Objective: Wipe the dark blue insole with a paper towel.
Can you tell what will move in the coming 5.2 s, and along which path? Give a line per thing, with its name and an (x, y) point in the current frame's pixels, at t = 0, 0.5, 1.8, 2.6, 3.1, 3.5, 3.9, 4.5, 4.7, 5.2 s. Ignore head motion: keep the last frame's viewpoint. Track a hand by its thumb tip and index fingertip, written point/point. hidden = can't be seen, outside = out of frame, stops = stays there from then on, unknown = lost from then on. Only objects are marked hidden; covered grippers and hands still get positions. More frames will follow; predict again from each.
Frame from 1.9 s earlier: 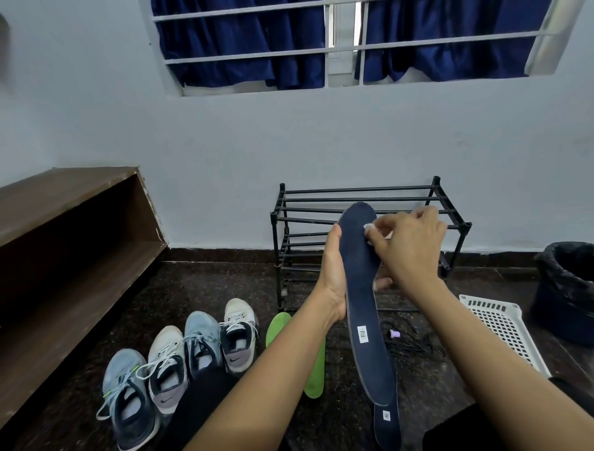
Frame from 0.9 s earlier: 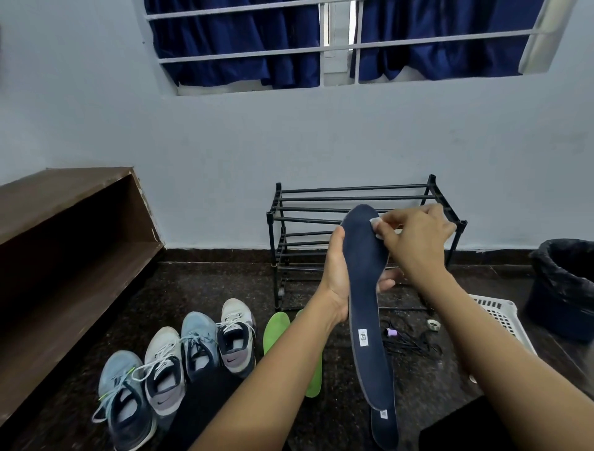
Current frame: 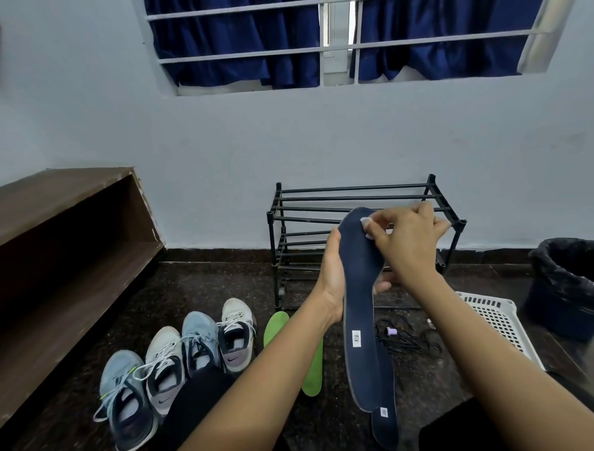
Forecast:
dark blue insole: (359, 307) (332, 292) (354, 307) (353, 304) (340, 298) (343, 302) (328, 297) (351, 302) (343, 301) (349, 307)
small crumpled paper towel: (367, 225) (321, 269) (369, 215) (378, 222) (346, 244) (361, 222) (318, 269) (362, 241) (338, 264) (340, 253)
left hand: (339, 229)/(379, 243) (302, 219)/(341, 232) (341, 233)/(375, 247) (344, 228)/(374, 244) (325, 227)/(368, 245) (330, 227)/(368, 247) (308, 221)/(346, 237) (328, 232)/(368, 246) (322, 232)/(359, 252) (324, 238)/(362, 251)
right hand: (364, 215)/(369, 218) (315, 265)/(318, 261) (373, 202)/(372, 211) (378, 207)/(381, 218) (345, 230)/(348, 233) (360, 211)/(359, 211) (317, 270)/(314, 264) (360, 232)/(364, 235) (336, 266)/(336, 260) (342, 251)/(344, 249)

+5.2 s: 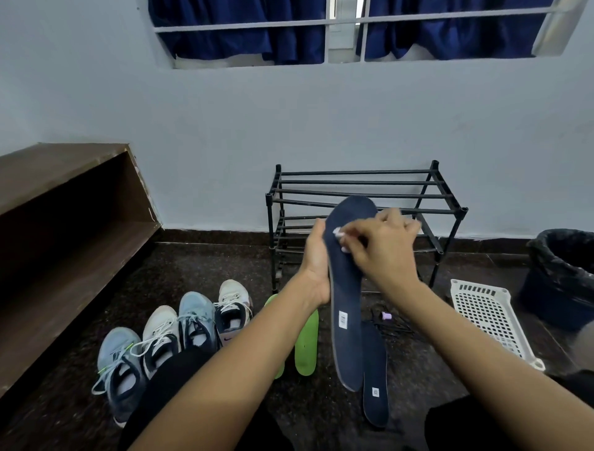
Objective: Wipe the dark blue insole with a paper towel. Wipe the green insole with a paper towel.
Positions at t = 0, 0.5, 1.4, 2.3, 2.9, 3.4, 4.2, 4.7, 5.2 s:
dark blue insole: (346, 290) (343, 277) (337, 284) (339, 351) stops
small crumpled paper towel: (340, 236) (330, 246) (342, 269) (352, 346) (343, 351) (373, 314) (561, 253) outside hidden
left hand: (324, 220)/(362, 234) (320, 212)/(350, 223) (318, 226)/(334, 231) (325, 343)/(321, 349) (320, 358)/(319, 362) (343, 331)/(344, 335) (503, 270)/(505, 274) (537, 286)/(544, 290) (534, 296)/(539, 300)
right hand: (342, 234)/(344, 232) (332, 247)/(325, 243) (340, 264)/(338, 269) (351, 348)/(350, 347) (341, 352)/(341, 353) (372, 317)/(375, 320) (560, 243)/(561, 245) outside outside

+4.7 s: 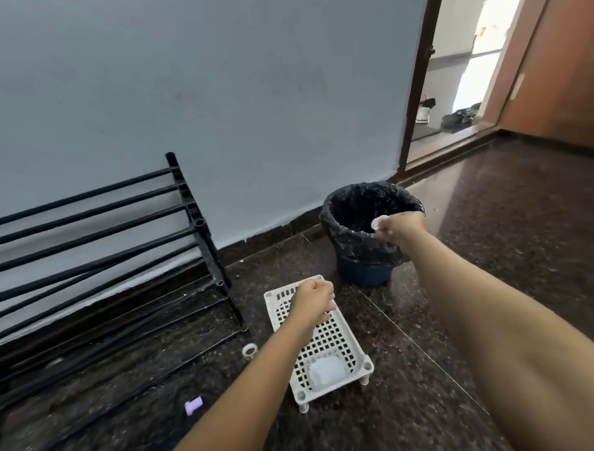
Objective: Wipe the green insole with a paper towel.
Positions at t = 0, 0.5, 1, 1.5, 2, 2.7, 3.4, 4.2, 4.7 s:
white paper towel: (328, 371) (328, 371) (328, 371) (314, 369) (315, 356) outside outside outside hidden
left hand: (328, 285)/(336, 288) (332, 294)/(338, 297) (305, 343)/(312, 345) (286, 382)/(293, 384) (223, 432)/(229, 429) outside outside outside unknown
right hand: (389, 209)/(389, 218) (382, 230)/(386, 228) (329, 318)/(328, 323) (321, 366)/(325, 367) (324, 345)/(321, 356) outside outside outside unknown

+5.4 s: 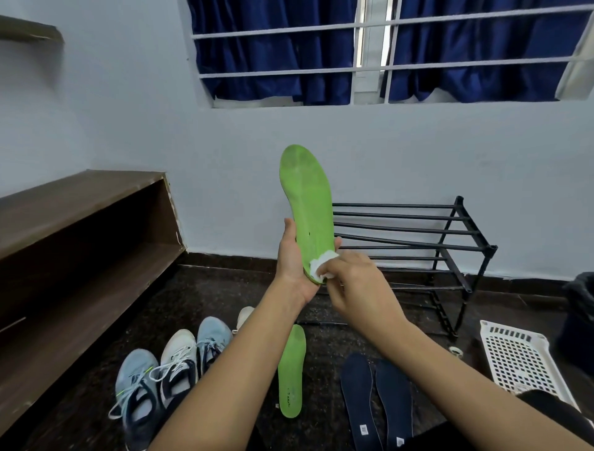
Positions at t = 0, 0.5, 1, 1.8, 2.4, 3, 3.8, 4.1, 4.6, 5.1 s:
green insole: (310, 214) (327, 216) (341, 218) (342, 228) (347, 232) (350, 235) (339, 239) (341, 239) (335, 239) (334, 247)
white paper towel: (322, 265) (333, 265) (350, 272) (346, 287) (350, 288) (354, 288) (339, 289) (336, 279) (336, 294) (332, 283)
left hand: (291, 214)/(331, 226) (313, 217)/(349, 230) (330, 220)/(364, 236) (330, 233)/(363, 248) (332, 237)/(364, 251) (340, 238)/(369, 251) (335, 241)/(352, 252) (330, 241)/(354, 253) (329, 243)/(346, 253) (328, 248)/(348, 256)
right hand: (333, 280)/(321, 278) (347, 273)/(329, 266) (354, 273)/(339, 264) (350, 287)/(338, 281) (356, 292)/(346, 283) (359, 290)/(347, 282) (342, 290)/(331, 283) (339, 281)/(330, 273) (333, 294)/(326, 287) (338, 285)/(326, 280)

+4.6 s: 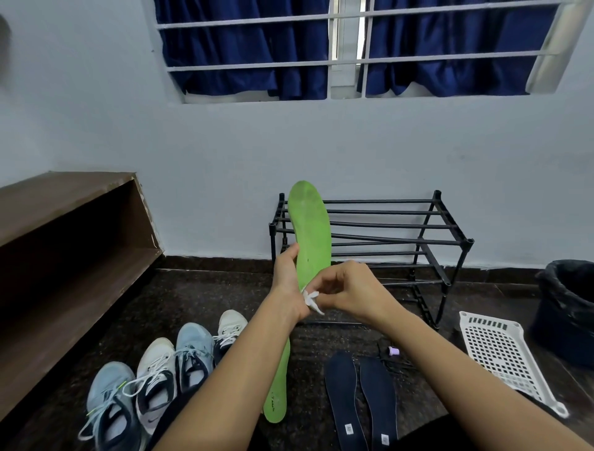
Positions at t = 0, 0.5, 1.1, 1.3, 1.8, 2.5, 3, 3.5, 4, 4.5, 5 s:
green insole: (312, 241) (311, 249) (317, 247) (307, 240) (319, 243) (315, 243) (327, 252) (316, 240) (318, 245) (319, 247) (327, 245)
white paper towel: (312, 300) (309, 288) (319, 292) (313, 295) (320, 294) (323, 296) (323, 295) (317, 300) (315, 298) (317, 285) (331, 285)
left hand: (306, 245)/(323, 256) (304, 250)/(324, 259) (307, 242)/(339, 261) (294, 235)/(330, 252) (307, 241)/(340, 258) (304, 242)/(341, 258) (315, 250)/(348, 271) (305, 242)/(336, 260) (306, 243)/(336, 259) (308, 244)/(340, 260) (317, 248)/(350, 265)
right hand: (309, 301)/(302, 294) (315, 290)/(302, 285) (329, 292)/(310, 287) (320, 297)/(306, 290) (326, 299)/(314, 292) (332, 292)/(316, 291) (329, 295)/(315, 289) (326, 303)/(310, 297) (319, 304)/(307, 298) (323, 288)/(310, 283) (342, 287)/(324, 285)

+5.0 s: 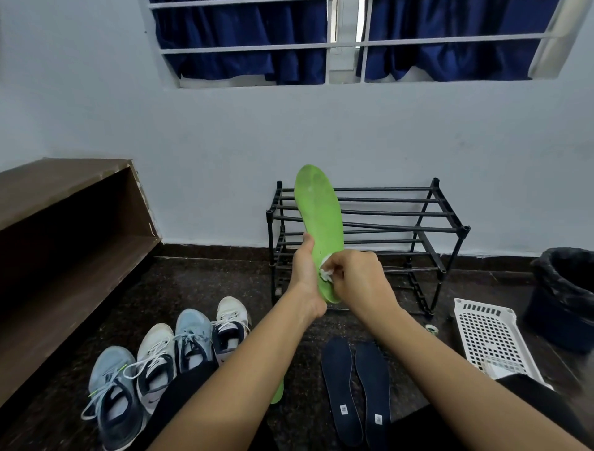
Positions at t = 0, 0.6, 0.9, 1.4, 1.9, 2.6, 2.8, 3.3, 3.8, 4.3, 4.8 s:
green insole: (323, 231) (322, 228) (317, 221) (325, 228) (314, 222) (312, 221) (326, 230) (310, 224) (306, 224) (321, 230) (311, 232)
white paper towel: (326, 270) (328, 273) (315, 272) (322, 259) (311, 268) (307, 277) (317, 260) (306, 276) (304, 285) (321, 263) (318, 287)
left hand: (313, 234)/(345, 250) (312, 231)/(346, 248) (301, 224)/(342, 240) (312, 234)/(345, 248) (299, 226)/(337, 241) (297, 226)/(334, 244) (313, 234)/(346, 251) (295, 226)/(333, 241) (294, 224)/(328, 243) (311, 235)/(343, 247) (299, 233)/(332, 245)
right hand: (337, 272)/(320, 270) (337, 273)/(321, 271) (322, 273)/(312, 265) (328, 261)/(320, 253) (320, 269)/(308, 263) (313, 278)/(301, 272) (323, 262)/(312, 252) (313, 275)/(301, 271) (309, 285)/(298, 278) (326, 264)/(317, 258) (323, 282)/(311, 281)

